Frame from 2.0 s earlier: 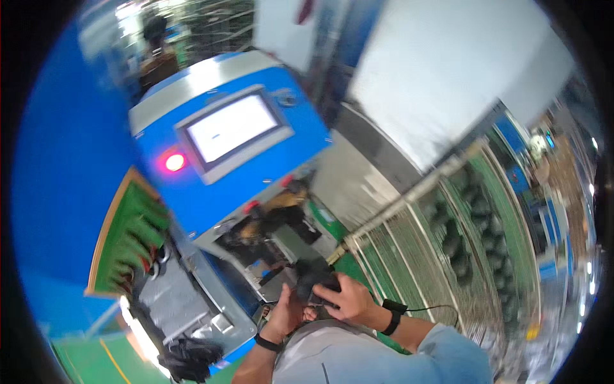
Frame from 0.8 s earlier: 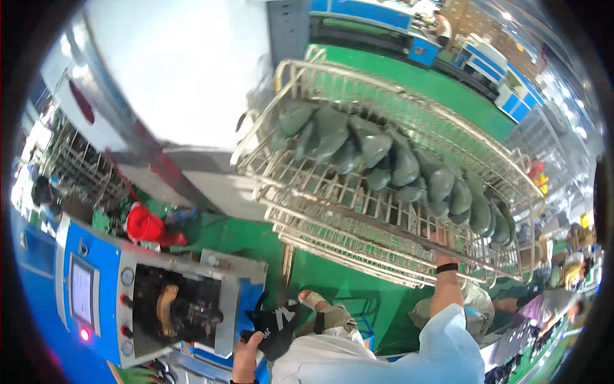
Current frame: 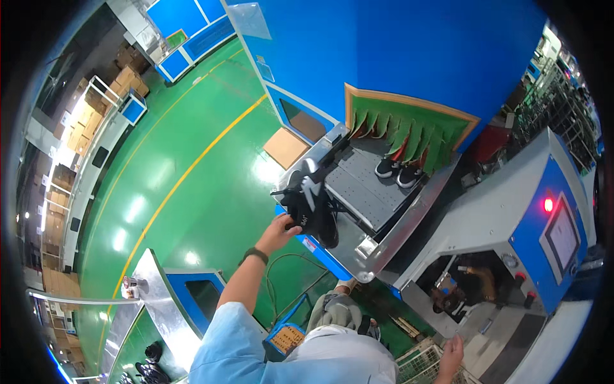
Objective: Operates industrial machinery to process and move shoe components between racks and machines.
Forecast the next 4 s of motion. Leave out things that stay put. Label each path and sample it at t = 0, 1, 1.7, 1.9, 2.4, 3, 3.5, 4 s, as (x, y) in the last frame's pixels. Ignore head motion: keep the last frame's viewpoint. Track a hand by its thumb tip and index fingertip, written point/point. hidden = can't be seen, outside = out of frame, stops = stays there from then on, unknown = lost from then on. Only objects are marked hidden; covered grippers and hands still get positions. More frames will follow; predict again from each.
black sneaker with white logo: (304, 199) (200, 331) hidden hidden hidden hidden hidden hidden
black sneaker with white logo: (326, 227) (326, 227) (339, 207) (331, 211) stops
black sneaker with white logo: (389, 165) (389, 165) (389, 165) (389, 165) (392, 156) (449, 301) (448, 348) (472, 314)
left hand: (302, 229)/(295, 226) (207, 348)/(202, 346) (337, 227)/(334, 217) (385, 182)/(380, 170) (393, 166)/(382, 157) (441, 295)/(434, 281) (435, 313)/(421, 321) (421, 313)/(413, 314)
right hand: (450, 342)/(457, 337) (419, 313)/(420, 303) (527, 241)/(542, 225) (516, 239)/(535, 225) (510, 243)/(530, 231) (452, 303)/(468, 278) (455, 345)/(456, 329) (463, 310)/(489, 291)

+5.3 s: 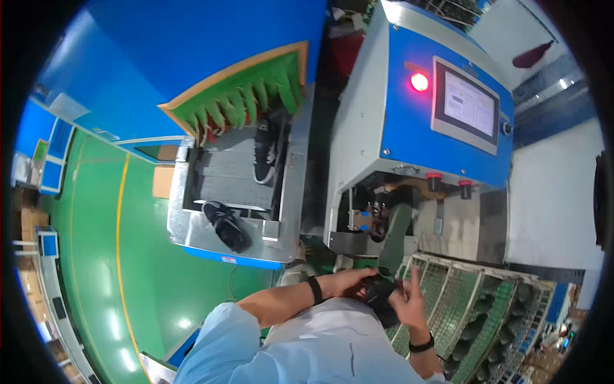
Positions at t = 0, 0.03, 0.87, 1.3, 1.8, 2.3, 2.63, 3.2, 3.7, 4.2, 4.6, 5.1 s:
black sneaker with white logo: (225, 227) (225, 227) (225, 227) (225, 227) (225, 227) (225, 227) (225, 227) (238, 210) (213, 380) hidden hidden hidden
black sneaker with white logo: (381, 298) (376, 298) (391, 308) (417, 321) (421, 318) (332, 257) (199, 242) (227, 230) outside hidden hidden hidden
black sneaker with white logo: (266, 152) (266, 152) (266, 152) (266, 152) (266, 152) (266, 152) (266, 152) (266, 152) (266, 152) (266, 152) (270, 140) (258, 192)
green shoe last: (394, 240) (394, 240) (443, 301) outside outside hidden hidden hidden hidden hidden hidden hidden
left hand: (375, 270)/(380, 282) (372, 272)/(374, 282) (385, 298)/(380, 287) (421, 316)/(413, 307) (429, 312)/(412, 303) (292, 266)/(295, 252) (213, 259)/(207, 257) (263, 239)/(252, 237) outside (228, 285)/(218, 280) (280, 151)/(265, 148) (245, 198)/(253, 192)
right hand: (393, 295)/(409, 268) (397, 285)/(410, 263) (440, 316)/(445, 300) outside outside outside (496, 274)/(493, 267) (403, 256)/(403, 248) (377, 245)/(376, 236) (392, 150)/(409, 119) (390, 170)/(418, 145) (372, 191)/(396, 167)

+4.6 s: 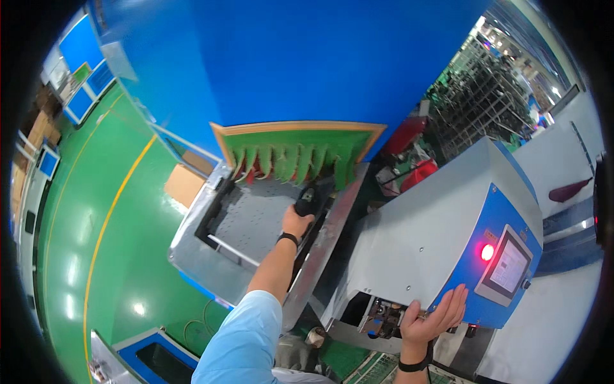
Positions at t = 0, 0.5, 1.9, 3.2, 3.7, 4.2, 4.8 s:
black sneaker with white logo: (307, 204) (280, 258) (414, 353) (377, 369) (343, 366) outside outside
green shoe last: hidden hidden hidden (404, 335) (393, 337) outside hidden
left hand: (312, 217)/(298, 207) (266, 259)/(275, 253) (358, 365)/(353, 362) (371, 351)/(370, 369) (347, 376)/(337, 357) outside outside
right hand: (420, 299)/(454, 287) (397, 312)/(428, 302) (413, 355)/(436, 331) outside/(380, 372) (387, 351)/(394, 337) outside outside

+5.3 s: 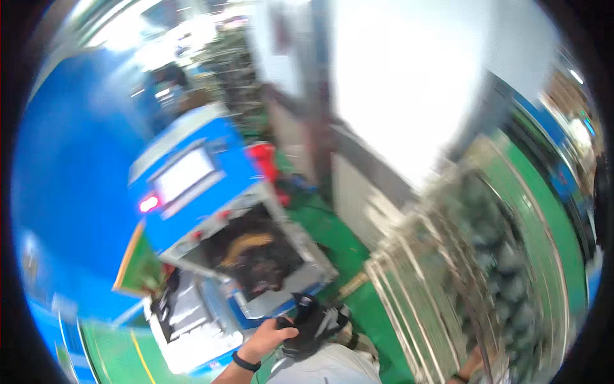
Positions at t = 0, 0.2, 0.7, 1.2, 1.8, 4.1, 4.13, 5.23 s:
black sneaker with white logo: (312, 326) (270, 333) (191, 354) (192, 354) (192, 354) (192, 354) (192, 354) hidden
black sneaker with white logo: (155, 308) (155, 308) (155, 308) (158, 291) (146, 298) (255, 279) (253, 283) (310, 321)
left hand: (294, 331)/(293, 327) (226, 347)/(231, 338) (192, 367)/(188, 364) (162, 291)/(160, 290) (155, 305)/(146, 306) (258, 303)/(267, 304) (255, 302)/(268, 304) (291, 311)/(295, 310)
right hand: (481, 342)/(488, 343) (401, 283)/(406, 274) (167, 256)/(159, 232) (188, 259)/(182, 229) (172, 259)/(170, 237) (268, 295)/(268, 262) (269, 301)/(267, 270) (420, 348)/(445, 335)

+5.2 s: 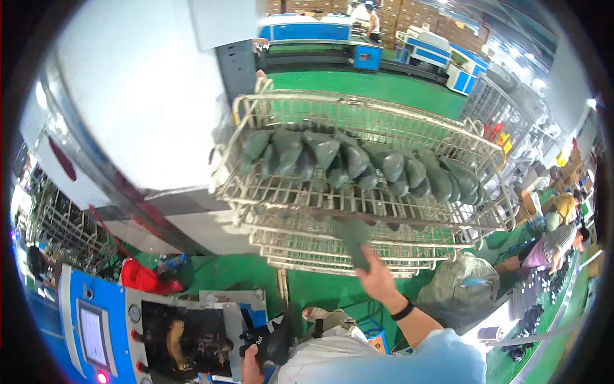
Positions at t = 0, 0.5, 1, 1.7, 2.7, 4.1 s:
black sneaker with white logo: (271, 341) (298, 317) outside outside hidden hidden
black sneaker with white logo: outside outside outside outside outside (230, 373)
left hand: (252, 349)/(256, 345) (279, 326)/(280, 326) outside outside outside outside
right hand: (357, 274)/(362, 248) (441, 222)/(447, 218) (303, 248)/(299, 232) (238, 351)/(230, 344) outside/(121, 380) outside/(196, 380)

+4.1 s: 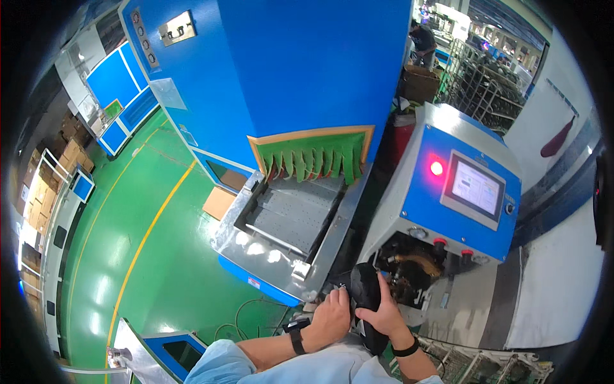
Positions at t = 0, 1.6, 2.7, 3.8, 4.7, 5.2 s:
black sneaker with white logo: (366, 302) (408, 297) (354, 348) (388, 383) (317, 295) (248, 231)
left hand: (346, 311)/(341, 289) (353, 318)/(348, 317) (358, 329)/(354, 340) (397, 383)/(394, 378) (289, 289)/(297, 283) (251, 251)/(246, 243)
right hand: (359, 312)/(381, 274) (404, 285)/(431, 265) (394, 322)/(401, 312) outside (428, 345)/(436, 338) (414, 210)/(429, 195)

